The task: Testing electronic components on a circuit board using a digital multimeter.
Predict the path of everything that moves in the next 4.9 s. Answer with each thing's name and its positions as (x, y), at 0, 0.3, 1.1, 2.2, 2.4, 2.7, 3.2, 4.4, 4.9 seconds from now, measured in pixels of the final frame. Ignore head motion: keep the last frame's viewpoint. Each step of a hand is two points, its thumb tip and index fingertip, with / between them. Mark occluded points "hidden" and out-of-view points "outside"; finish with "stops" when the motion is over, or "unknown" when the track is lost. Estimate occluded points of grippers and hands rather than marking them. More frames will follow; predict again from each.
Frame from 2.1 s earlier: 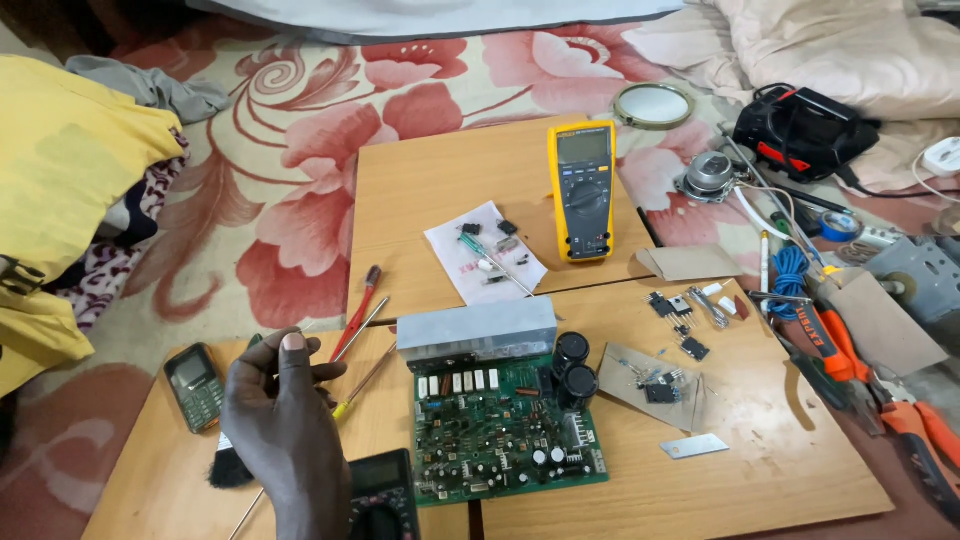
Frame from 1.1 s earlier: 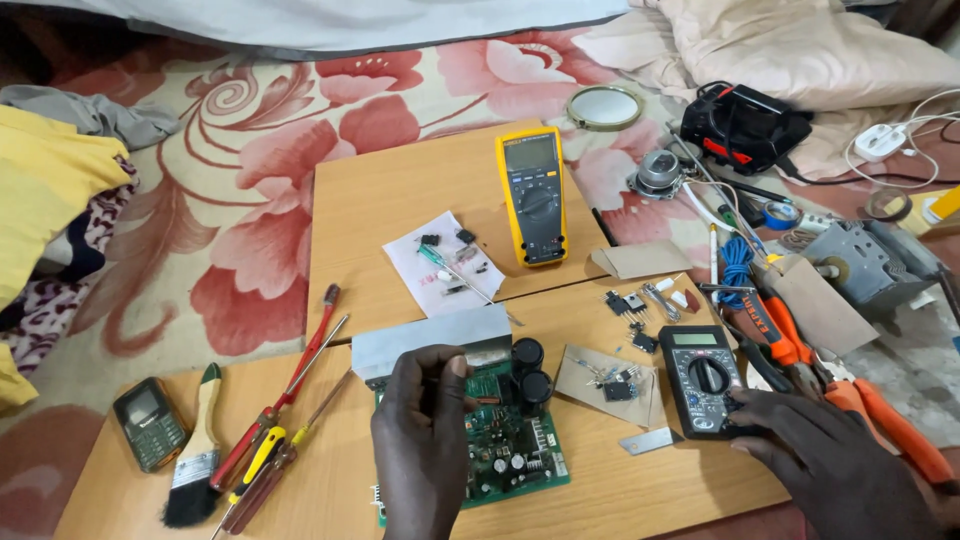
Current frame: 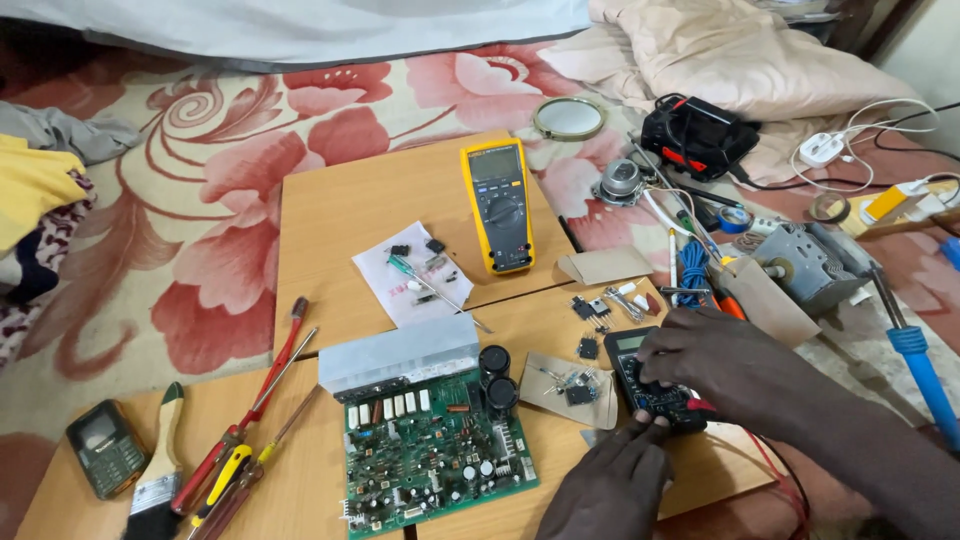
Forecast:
black digital multimeter: (654, 381) (652, 382) (652, 377) hidden hidden hidden (640, 364) stops
red-tipped test probe: hidden hidden hidden hidden hidden hidden (811, 431) hidden (456, 394)
right hand: (688, 396)/(641, 382) (646, 389)/(662, 394) (640, 358)/(659, 374) unknown

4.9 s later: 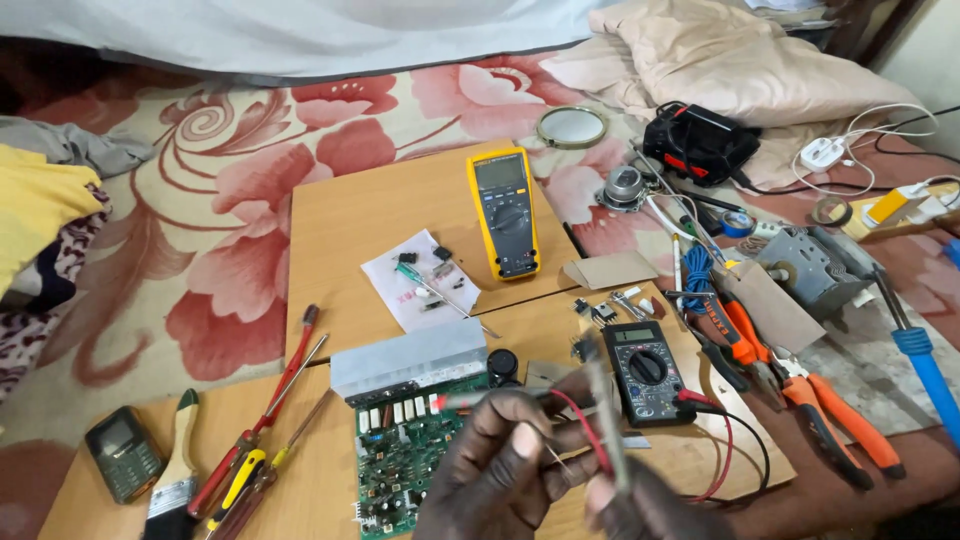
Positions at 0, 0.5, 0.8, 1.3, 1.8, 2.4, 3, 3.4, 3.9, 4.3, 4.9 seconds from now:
red-tipped test probe: (468, 401) (498, 401) (544, 407) (581, 374) (555, 367) (548, 378) (548, 375) (540, 386) (503, 423) stops
black-tipped test probe: hidden (677, 464) (556, 435) (599, 389) (570, 370) (587, 401) (582, 393) (570, 397) (527, 435) (519, 443) (519, 438)
small resistor with wire leads: (549, 450) (534, 437) (538, 442) (529, 415) (441, 385) (511, 396) (510, 404) (506, 407) (462, 390) (455, 392) (465, 389)
left hand: (534, 430)/(543, 430) (520, 419)/(527, 419) (525, 422)/(532, 425) (514, 414)/(520, 414) (423, 383)/(428, 387) (504, 413)/(507, 400) (504, 410)/(511, 401) (498, 406)/(505, 411) (455, 396)/(457, 392) (452, 397)/(449, 394) (476, 403)/(448, 384)

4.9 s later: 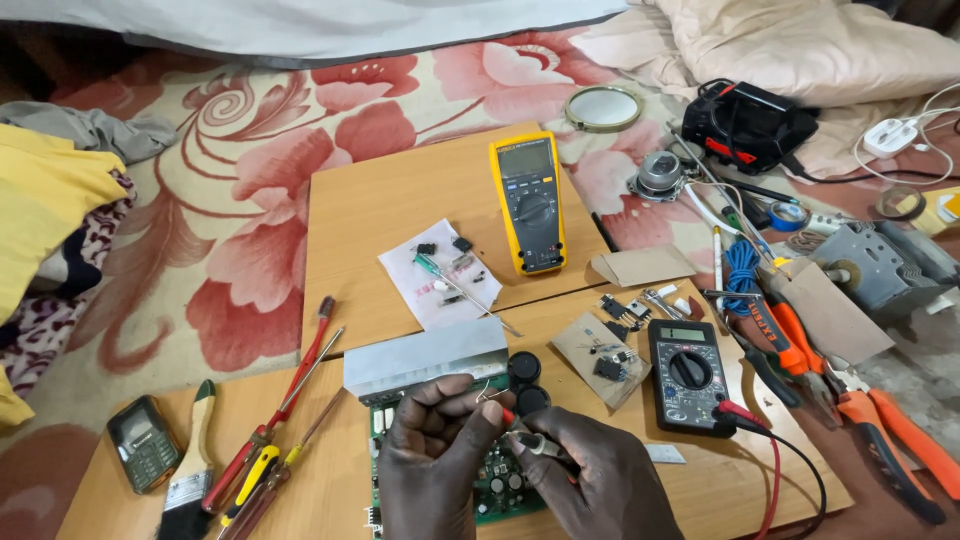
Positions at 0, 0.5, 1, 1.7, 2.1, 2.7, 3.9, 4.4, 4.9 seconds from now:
red-tipped test probe: (525, 434) (529, 438) (542, 444) (541, 444) (542, 443) (543, 443) (543, 441) (557, 425) (606, 428)
black-tipped test probe: (543, 447) (542, 419) (542, 415) (541, 415) (542, 416) (543, 415) (544, 417) (563, 437) (619, 430)
small resistor with wire leads: (486, 391) (489, 395) (490, 397) (488, 398) (488, 399) (489, 398) (488, 400) (484, 393) (530, 420)
left hand: (497, 408)/(468, 386) (489, 407)/(474, 409) (498, 410)/(466, 399) (497, 412)/(460, 393) (497, 411)/(460, 393) (498, 411)/(461, 393) (495, 411)/(465, 393) (489, 411)/(477, 395) (535, 434)/(526, 415)
right hand: (518, 443)/(512, 417) (535, 419)/(539, 404) (538, 415)/(542, 403) (532, 416)/(539, 404) (532, 416)/(539, 404) (533, 415)/(541, 406) (539, 417)/(537, 404) (561, 440)/(552, 430) (550, 421)/(538, 409)

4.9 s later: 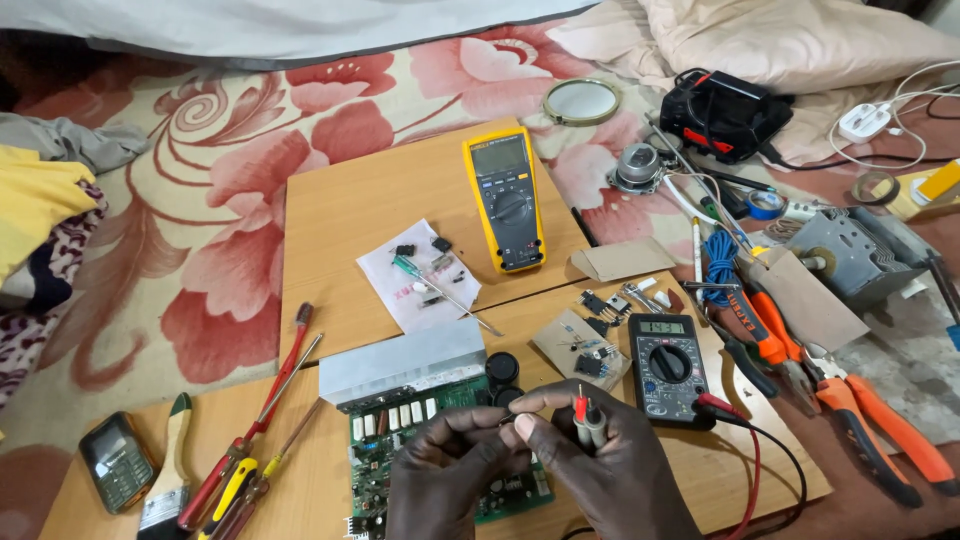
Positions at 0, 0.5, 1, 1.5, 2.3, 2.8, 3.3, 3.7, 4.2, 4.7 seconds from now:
red-tipped test probe: (583, 426) (582, 420) (587, 413) (579, 411) (516, 436) (517, 431) (518, 438) (528, 446) stops
black-tipped test probe: (597, 428) (597, 420) (604, 409) (591, 405) (538, 453) (543, 425) (528, 419) (523, 423) (521, 423) (633, 374)
small resistor with wire leads: (509, 422) (519, 418) (512, 407) (509, 400) (478, 390) (478, 396) stops
left hand: (514, 435)/(505, 416) (517, 429)/(529, 432) (493, 417)/(509, 408) (505, 414)/(512, 413) (467, 404)/(472, 386) (481, 411)/(450, 387) (477, 410)/(437, 397) (482, 415)/(446, 398) stops
right hand: (527, 422)/(516, 410) (530, 415)/(525, 409) (533, 407)/(525, 402) (530, 400)/(532, 400) (502, 438)/(500, 425) (521, 423)/(529, 393) (522, 421)/(523, 406) (512, 426)/(518, 404) (511, 425)/(517, 405) (608, 365)/(623, 353)

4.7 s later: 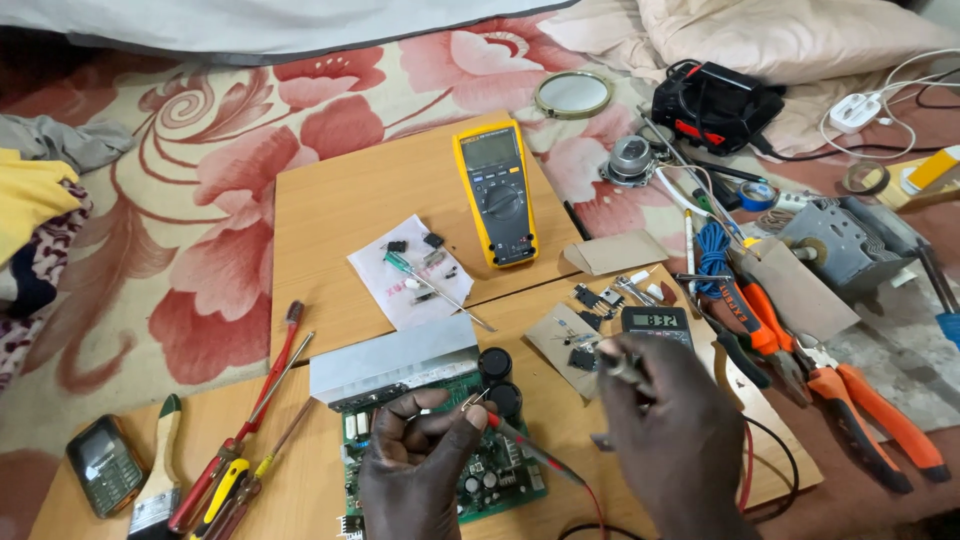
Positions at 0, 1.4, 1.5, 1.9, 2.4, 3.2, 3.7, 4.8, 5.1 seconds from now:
black digital multimeter: (662, 345) (653, 372) stops
black-tipped test probe: (627, 369) (676, 335) (676, 345) (679, 347) (679, 346) (517, 412) stops
right hand: (602, 360)/(616, 347) (664, 346)/(655, 344) (666, 362)/(652, 366) (672, 363)/(648, 348) (670, 361)/(679, 325) (515, 431)/(518, 396) (520, 423)/(515, 392) (516, 428)/(508, 395) (516, 428)/(508, 396)

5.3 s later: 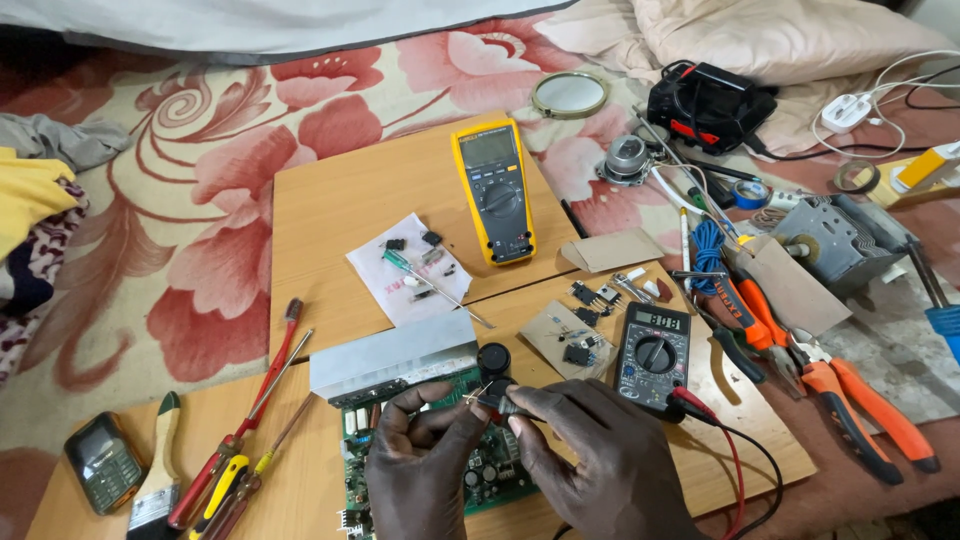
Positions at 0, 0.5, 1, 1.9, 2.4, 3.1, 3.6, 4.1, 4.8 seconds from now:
red-tipped test probe: (514, 432) (515, 432) (528, 427) (558, 387) (556, 414) (564, 409) (567, 421) (560, 407) (554, 418)
black-tipped test probe: (519, 408) (519, 408) (542, 410) (564, 384) (549, 395) (556, 395) (558, 399) (554, 396) (541, 405)
small resistor with wire leads: (474, 396) (474, 396) (464, 392) (475, 390) (510, 406) (512, 399) (509, 398) (505, 399) (501, 410)
left hand: (481, 404)/(447, 387) (480, 405)/(446, 388) (470, 405)/(456, 387) (472, 400)/(482, 389) (504, 411)/(517, 408) (509, 415)/(513, 400) (506, 407)/(515, 401) (500, 406)/(506, 402) (494, 411)/(504, 414)
right hand: (519, 418)/(511, 388) (520, 419)/(512, 388) (529, 442)/(527, 391) (552, 390)/(552, 363) (525, 402)/(510, 389) (530, 394)/(523, 384) (525, 401)/(518, 392) (523, 399)/(513, 396) (513, 423)/(503, 404)

